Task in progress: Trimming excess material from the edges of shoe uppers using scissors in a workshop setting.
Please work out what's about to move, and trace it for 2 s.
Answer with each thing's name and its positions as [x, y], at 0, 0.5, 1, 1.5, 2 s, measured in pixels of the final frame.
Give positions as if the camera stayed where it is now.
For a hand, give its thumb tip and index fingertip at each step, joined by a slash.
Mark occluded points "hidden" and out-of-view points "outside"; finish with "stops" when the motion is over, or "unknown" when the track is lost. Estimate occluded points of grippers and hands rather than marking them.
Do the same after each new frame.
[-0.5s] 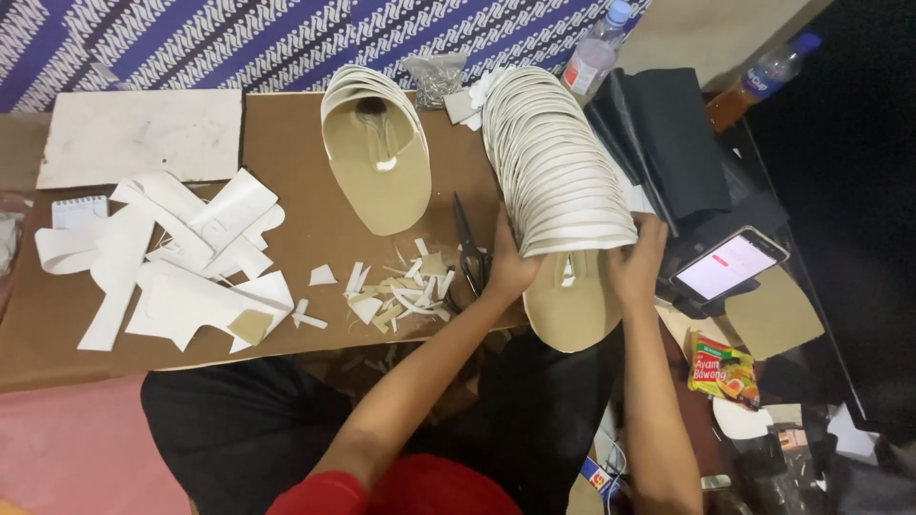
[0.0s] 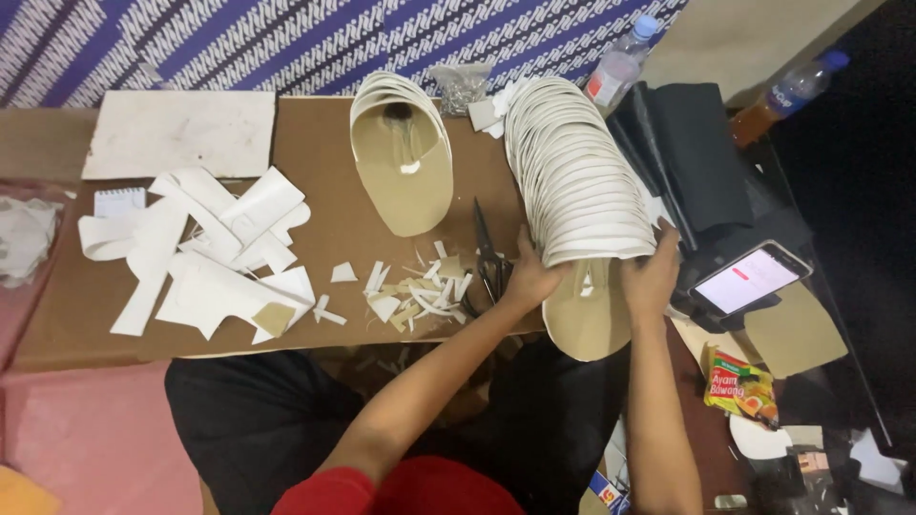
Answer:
large stack of white shoe uppers: [578, 205] [582, 207] [581, 213] [582, 220] [642, 227]
left hand: [575, 256]/[524, 217] [577, 252]/[520, 198] [580, 238]/[536, 200] [573, 262]/[533, 216] [614, 269]/[566, 199]
right hand: [630, 244]/[659, 217] [609, 239]/[647, 175] [615, 229]/[634, 185] [613, 253]/[647, 197] [702, 269]/[732, 183]

